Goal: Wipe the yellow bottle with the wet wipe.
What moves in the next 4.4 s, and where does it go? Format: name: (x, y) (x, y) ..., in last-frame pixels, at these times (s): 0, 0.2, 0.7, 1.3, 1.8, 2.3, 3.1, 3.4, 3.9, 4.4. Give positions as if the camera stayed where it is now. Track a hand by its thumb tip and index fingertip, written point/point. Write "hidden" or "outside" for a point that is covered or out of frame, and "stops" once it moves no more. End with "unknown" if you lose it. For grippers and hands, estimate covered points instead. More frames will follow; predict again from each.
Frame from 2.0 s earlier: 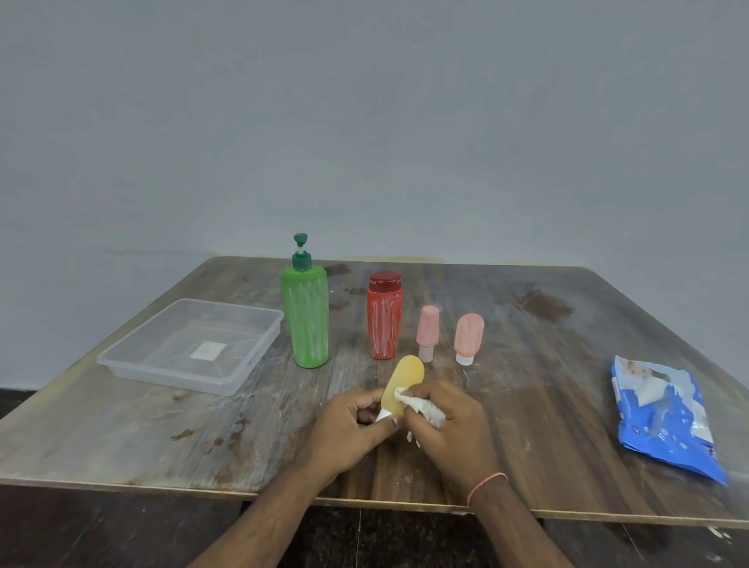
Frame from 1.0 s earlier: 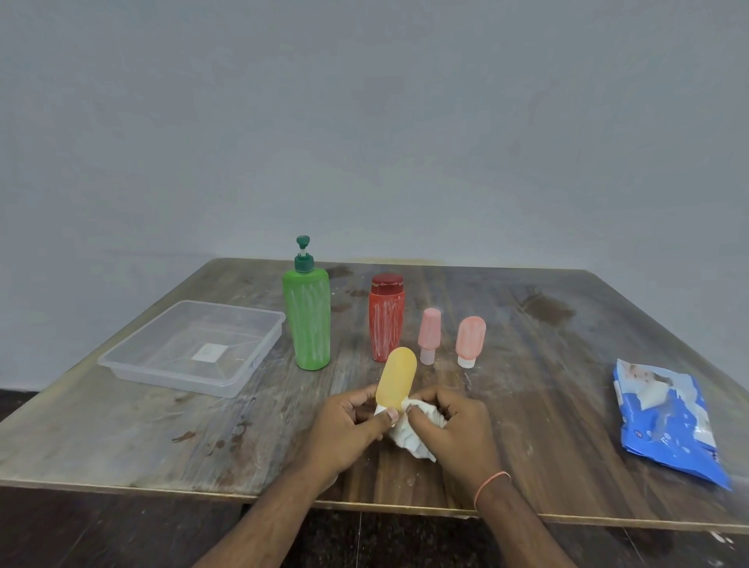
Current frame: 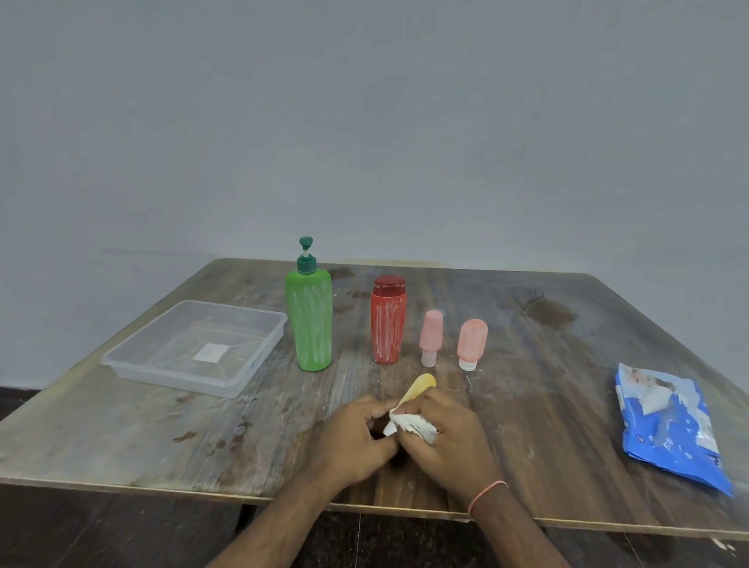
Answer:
small yellow bottle: (414, 394) (409, 408) (410, 394) (408, 403) (397, 380) (396, 378) (398, 377) (397, 378) (397, 378) (408, 380)
white wet wipe: (414, 426) (442, 398) (416, 430) (446, 396) (418, 430) (415, 417) (425, 413) (423, 415) (427, 416) (414, 420)
left hand: (403, 438)/(414, 397) (408, 436)/(414, 398) (401, 432)/(413, 396) (408, 432)/(410, 396) (392, 412)/(393, 385) (392, 402)/(408, 389) (387, 404)/(403, 390) (396, 409)/(401, 389) (396, 410)/(400, 391) (402, 421)/(409, 391)
right hand: (403, 425)/(397, 414) (434, 398)/(428, 385) (405, 427)/(393, 419) (436, 392)/(436, 377) (406, 416)/(401, 409) (409, 410)/(407, 395) (410, 409)/(411, 394) (407, 409)/(407, 397) (413, 408)/(413, 397) (406, 419)/(403, 405)

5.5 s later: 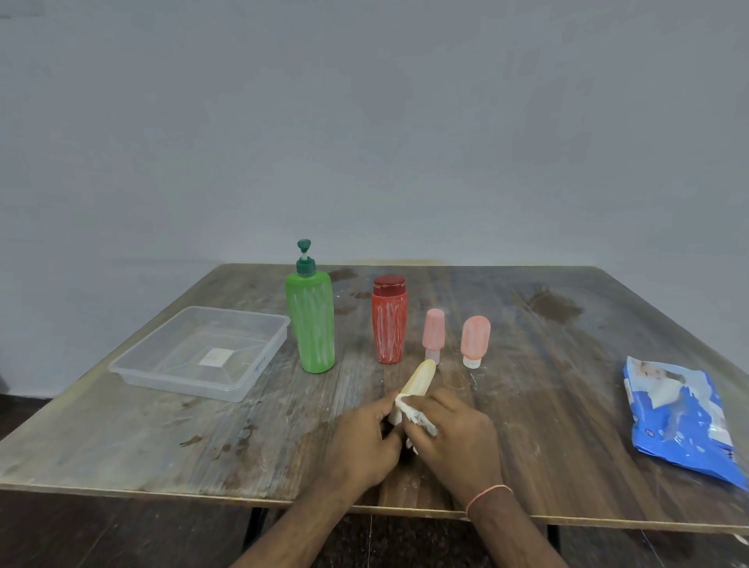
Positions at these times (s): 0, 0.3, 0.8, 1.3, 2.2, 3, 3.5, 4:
white wet wipe: (415, 417) (415, 418) (420, 420) (432, 415) (438, 414) (432, 412) (426, 416) (438, 412)
right hand: (409, 416)/(405, 405) (410, 416)/(405, 404) (407, 417)/(407, 409) (416, 412)/(420, 402) (423, 405)/(425, 400) (420, 409)/(419, 399) (413, 411)/(412, 400) (425, 407)/(428, 398)

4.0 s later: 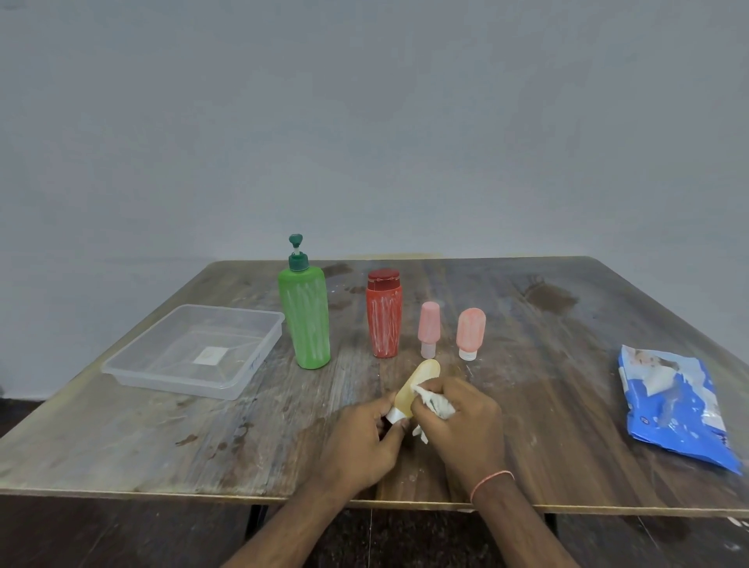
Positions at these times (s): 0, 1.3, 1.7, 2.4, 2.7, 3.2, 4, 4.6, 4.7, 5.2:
white wet wipe: (434, 405) (431, 405) (435, 400) (445, 397) (448, 394) (447, 401) (445, 402) (445, 400) (445, 403) (451, 388)
left hand: (409, 419)/(418, 390) (408, 417)/(418, 384) (397, 412)/(408, 399) (399, 412)/(410, 404) (402, 412)/(410, 408) (401, 415)/(409, 411) (401, 418)/(408, 394) (403, 419)/(408, 395) (404, 419)/(409, 395) (407, 422)/(413, 404)
right hand: (420, 400)/(424, 391) (416, 396)/(419, 391) (421, 387)/(425, 379) (433, 381)/(435, 375) (435, 378)/(437, 373) (435, 383)/(437, 381) (429, 387)/(431, 384) (428, 390)/(428, 383) (431, 390)/(432, 390) (434, 383)/(435, 379)

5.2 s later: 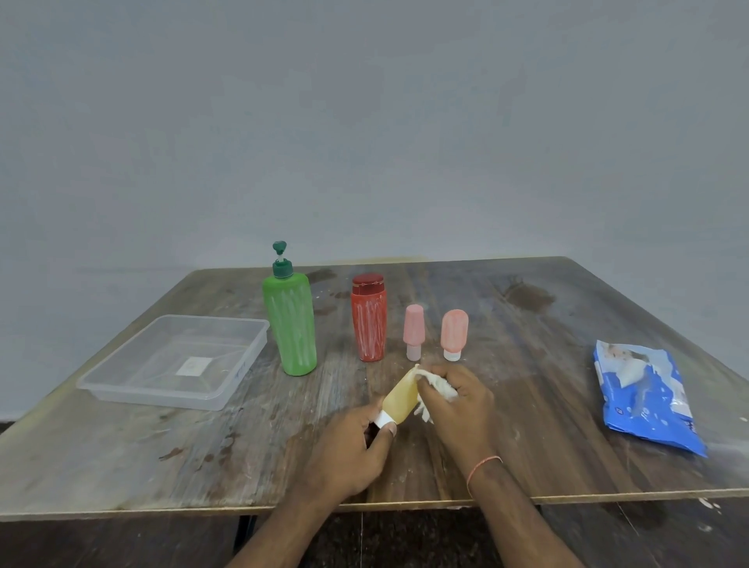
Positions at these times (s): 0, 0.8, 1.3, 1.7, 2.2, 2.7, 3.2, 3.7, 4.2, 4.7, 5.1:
small yellow bottle: (401, 396) (401, 402) (403, 401) (407, 381) (407, 399) (392, 377) (392, 378) (392, 380) (394, 380) (397, 385) (392, 378)
white wet wipe: (437, 388) (432, 390) (435, 384) (404, 415) (444, 380) (416, 414) (417, 412) (412, 406) (410, 404) (422, 393) (411, 403)
left hand: (395, 423)/(401, 405) (395, 423)/(400, 414) (396, 421)/(397, 406) (391, 426)/(397, 432) (395, 424)/(399, 404) (384, 407)/(390, 388) (387, 406)/(390, 399) (388, 409)/(396, 399) (389, 410)/(397, 400) (391, 411)/(399, 400) (383, 406)/(394, 407)
right hand: (420, 384)/(421, 379) (417, 387)/(410, 376) (426, 381)/(419, 367) (395, 412)/(383, 405) (433, 372)/(431, 366) (411, 387)/(408, 385) (413, 386)/(414, 390) (404, 395)/(402, 385) (404, 397)/(400, 386) (414, 390)/(410, 380) (405, 396)/(403, 386)

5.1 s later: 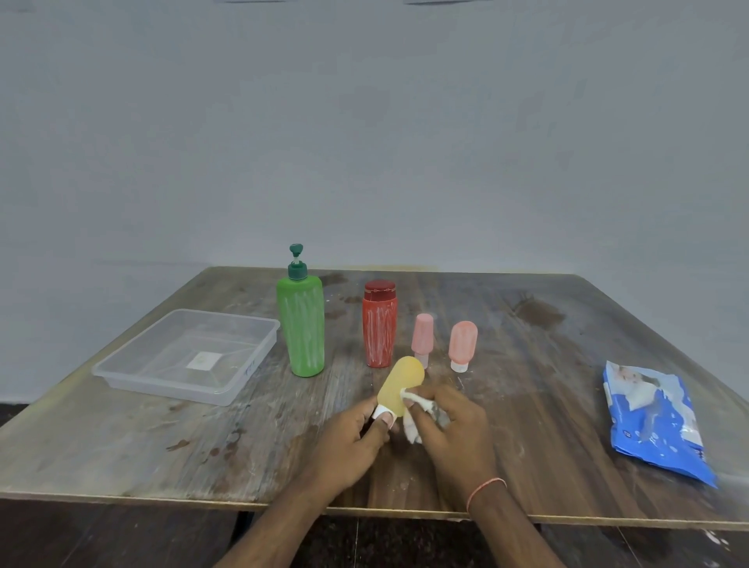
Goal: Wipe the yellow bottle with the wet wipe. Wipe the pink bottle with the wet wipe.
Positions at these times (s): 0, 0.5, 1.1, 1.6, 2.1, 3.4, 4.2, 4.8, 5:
small yellow bottle: (399, 385) (412, 408) (407, 412) (407, 394) (398, 385) (396, 390) (528, 354) (516, 345) (516, 345)
white wet wipe: (417, 411) (444, 395) (432, 402) (440, 401) (418, 423) (505, 439) (536, 453) (540, 461) (541, 459)
left hand: (388, 412)/(400, 414) (405, 432)/(408, 425) (406, 429)/(410, 424) (395, 420)/(406, 401) (391, 413)/(399, 407) (400, 422)/(388, 400) (535, 378)/(521, 374) (519, 367)/(508, 360) (527, 373)/(520, 365)
right hand: (412, 403)/(410, 394) (438, 391)/(428, 380) (427, 396)/(415, 380) (436, 384)/(435, 376) (414, 400)/(417, 395) (502, 417)/(499, 413) (527, 434)/(526, 430) stops

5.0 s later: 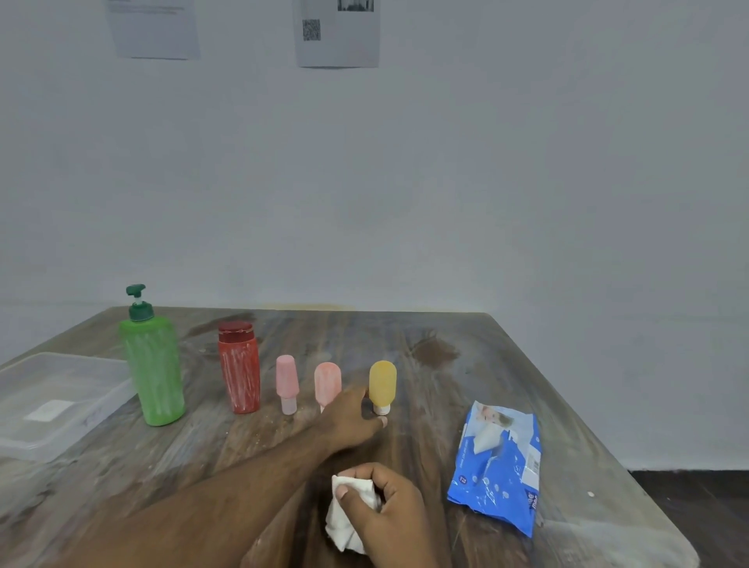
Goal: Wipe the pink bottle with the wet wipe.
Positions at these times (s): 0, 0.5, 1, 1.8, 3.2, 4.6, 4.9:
white wet wipe: (350, 513) (358, 501) (359, 497) (248, 464) (247, 472) stops
small peach-pink oval bottle: (328, 384) (328, 384) (331, 388) (242, 427) (241, 429) (250, 434) (248, 435)
left hand: (385, 417)/(380, 407) (320, 425)/(316, 409) (331, 415)/(324, 407) (231, 469)/(234, 431) (230, 468)/(239, 437) (234, 480)/(242, 439) (234, 477)/(242, 438)
right hand: (342, 491)/(341, 486) (357, 471)/(355, 464) (355, 483)/(356, 460) (241, 452)/(239, 445) (232, 462)/(233, 456) (234, 472)/(236, 460) (234, 468)/(240, 457)

